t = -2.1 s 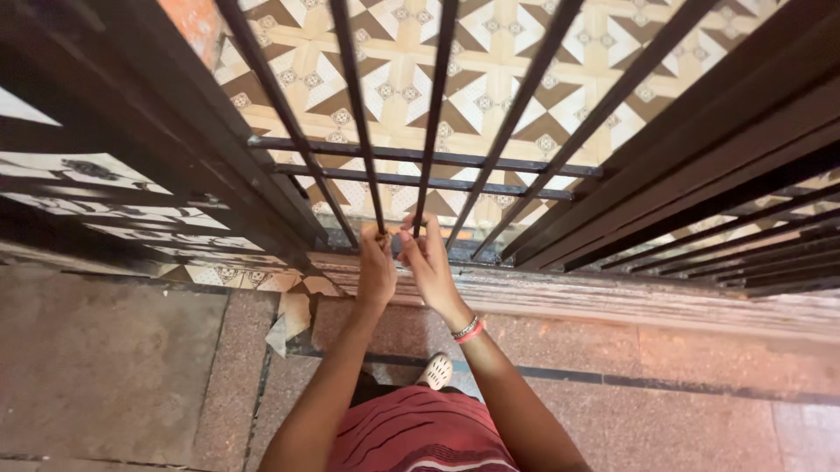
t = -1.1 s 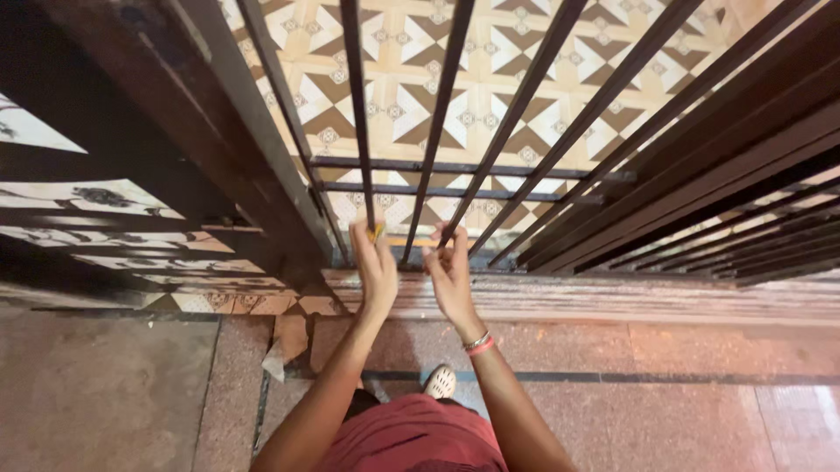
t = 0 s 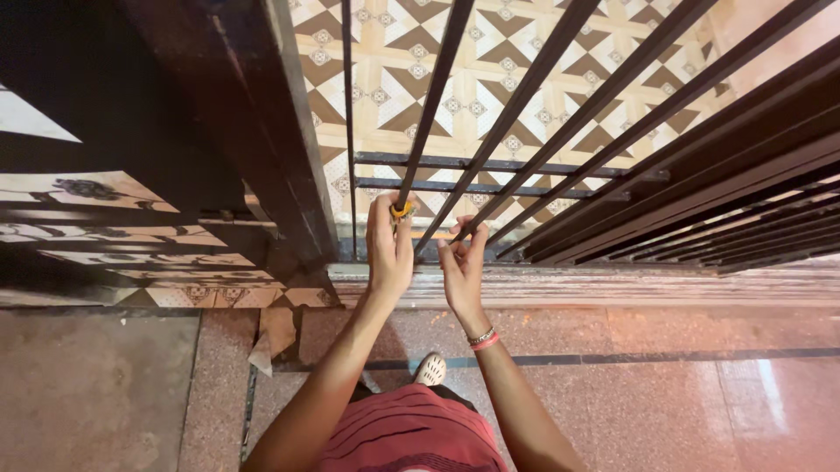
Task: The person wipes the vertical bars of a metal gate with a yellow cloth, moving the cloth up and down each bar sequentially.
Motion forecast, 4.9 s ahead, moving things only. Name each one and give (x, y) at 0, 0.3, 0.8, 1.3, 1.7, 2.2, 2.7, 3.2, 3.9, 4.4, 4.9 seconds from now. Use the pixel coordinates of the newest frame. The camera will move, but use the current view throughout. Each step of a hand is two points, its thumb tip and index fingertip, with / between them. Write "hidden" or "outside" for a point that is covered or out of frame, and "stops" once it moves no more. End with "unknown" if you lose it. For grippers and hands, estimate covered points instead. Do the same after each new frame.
yellow cloth: (400, 210) (384, 250) (394, 291) (368, 262) (350, 249) (368, 252) (365, 245) (361, 238) (377, 264) (378, 263) (398, 265)
left hand: (403, 218)/(407, 207) (381, 254)/(381, 243) (391, 298)/(386, 278) (341, 247)/(335, 216) (336, 250)/(331, 211) (348, 261)/(349, 213) (315, 253)/(337, 206) (319, 248)/(337, 204) (329, 243)/(339, 208) (332, 248)/(336, 213) (330, 247)/(331, 211)
right hand: (440, 244)/(461, 220) (434, 242)/(454, 213) (394, 305)/(390, 279) (375, 267)/(374, 247) (342, 267)/(348, 242) (371, 261)/(372, 245) (358, 253)/(360, 239) (359, 246)/(363, 228) (363, 272)/(362, 259) (383, 293)/(383, 257) (411, 284)/(408, 258)

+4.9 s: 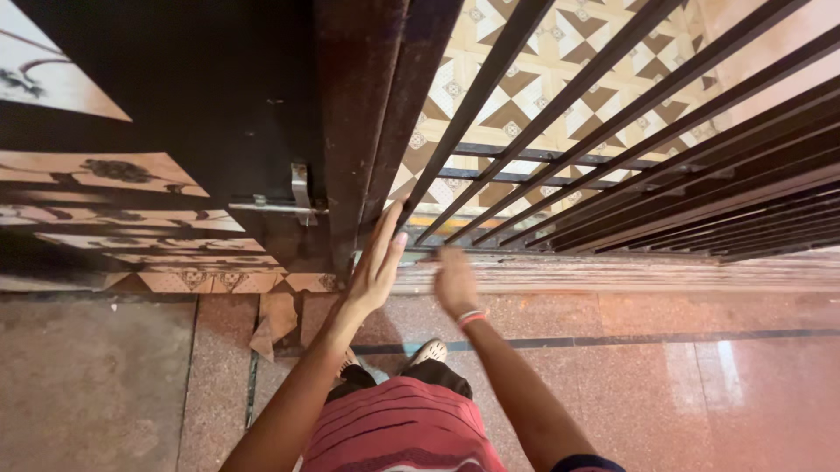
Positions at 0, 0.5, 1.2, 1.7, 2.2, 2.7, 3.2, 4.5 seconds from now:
yellow cloth: (433, 256) (484, 252) (456, 235) (427, 242) (434, 238) (416, 253) (389, 237) (416, 171)
left hand: (400, 236)/(398, 199) (387, 257)/(398, 206) (395, 247)/(405, 196) (422, 267)/(408, 251) (407, 291)/(396, 276) (410, 297)/(399, 284) (379, 282)/(363, 267) (351, 261)/(355, 252)
right hand: (445, 275)/(443, 249) (478, 291)/(479, 259) (445, 283)/(455, 250) (437, 280)/(427, 247) (425, 264)/(432, 226) (408, 290)/(406, 243) (371, 278)/(381, 223) (388, 253)/(411, 181)

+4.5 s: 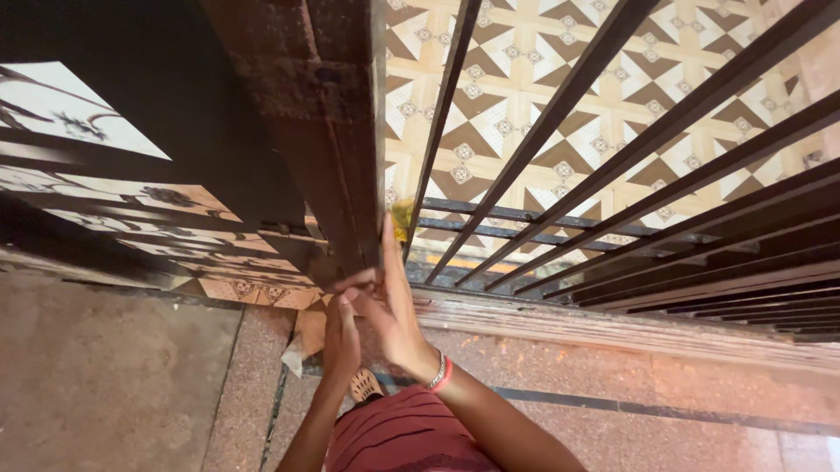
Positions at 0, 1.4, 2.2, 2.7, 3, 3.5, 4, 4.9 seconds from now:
yellow cloth: (400, 220) (360, 241) (420, 196) (446, 187) (461, 193) (459, 192) (514, 285) (513, 190)
left hand: (343, 299)/(353, 289) (334, 294)/(345, 274) (416, 292)/(400, 259) (406, 282)/(393, 244) (408, 283)/(399, 247) (414, 281)/(405, 241) (410, 269)/(399, 237) (421, 255)/(414, 228)
right hand: (362, 301)/(395, 229) (355, 301)/(362, 240) (376, 271)/(417, 200) (391, 257)/(435, 163) (396, 278)/(451, 185) (410, 279)/(446, 186) (511, 281)/(519, 233) (512, 191)/(533, 139)

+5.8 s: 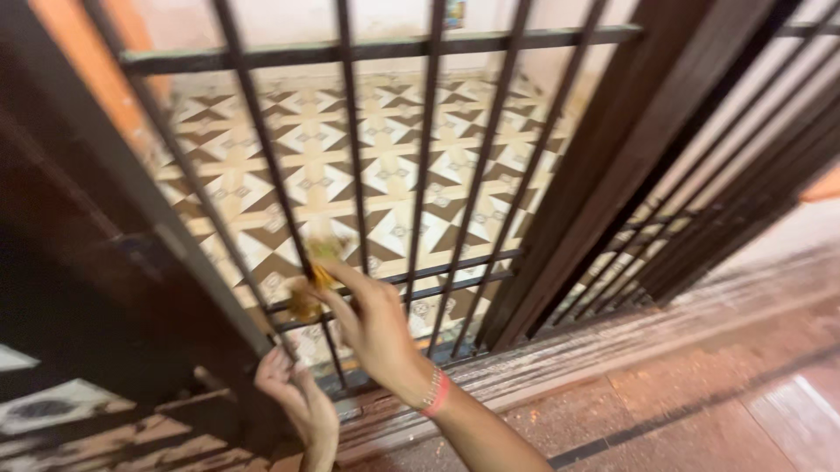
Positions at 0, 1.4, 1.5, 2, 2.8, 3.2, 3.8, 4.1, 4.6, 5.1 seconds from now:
yellow cloth: (316, 275) (368, 190) (363, 271) (364, 230) (377, 277) (370, 182) (353, 256) (459, 338) (438, 294) (432, 313)
left hand: (301, 368)/(277, 353) (303, 353)/(283, 339) (301, 352)/(282, 340) (307, 356)/(276, 346) (333, 361)/(320, 333) (339, 360)/(325, 333) (332, 357)/(313, 337) (344, 351)/(317, 327) (340, 350)/(315, 329) (342, 348)/(310, 331)
right hand: (325, 296)/(317, 260) (355, 216)/(362, 179) (350, 264)/(349, 240) (353, 253)/(349, 200) (368, 287)/(358, 261) (381, 195)/(369, 186) (369, 277)/(355, 238) (459, 345)/(460, 318) (439, 314)/(430, 298) (430, 337)/(430, 313)

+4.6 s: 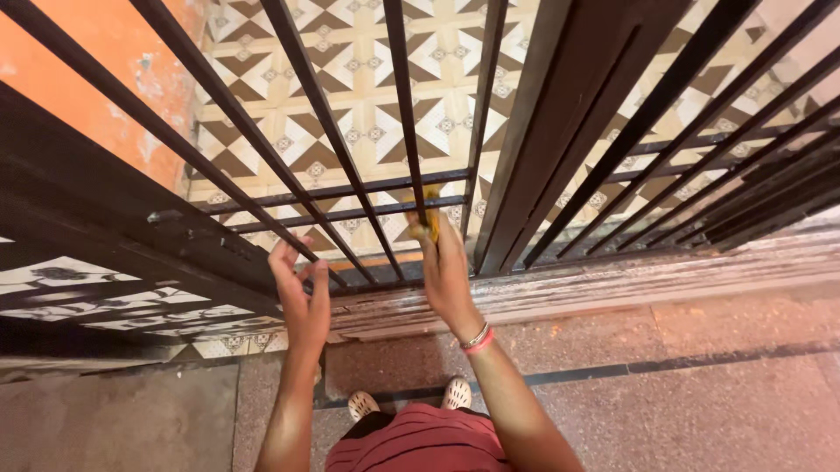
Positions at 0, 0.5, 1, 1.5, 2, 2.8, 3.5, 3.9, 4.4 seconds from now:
yellow cloth: (428, 215) (429, 234) (430, 228) (430, 218) (450, 266) (462, 239) (491, 209) (491, 190) (490, 212)
left hand: (320, 260)/(296, 236) (324, 258)/(292, 237) (331, 254)/(309, 246) (322, 256)/(302, 237) (297, 253)/(304, 241) (280, 251)/(315, 239) (308, 256)/(331, 231) (317, 261)/(332, 244) (316, 259)/(336, 252)
right hand: (426, 237)/(419, 218) (424, 259)/(426, 233) (423, 251)/(430, 226) (420, 237)/(412, 226) (445, 281)/(442, 260) (455, 236)/(458, 226) (471, 205)/(481, 194) (471, 186)/(476, 163) (475, 208)/(476, 190)

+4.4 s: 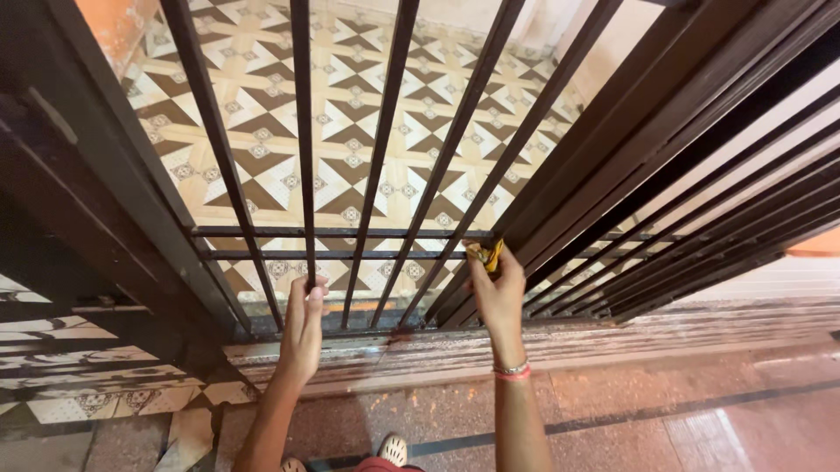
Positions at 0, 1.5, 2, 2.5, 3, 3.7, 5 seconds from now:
yellow cloth: (487, 254) (485, 223) (638, 76) outside (557, 17) (492, 29) (359, 60)
left hand: (313, 288)/(326, 283) (318, 276)/(319, 273) (321, 287)/(329, 271) (308, 285)/(306, 277) stops
right hand: (474, 250)/(474, 235) (486, 212)/(484, 214) (613, 118)/(629, 55) (577, 43)/outside (584, 57)/(567, 2) (494, 44)/outside (423, 71)/outside

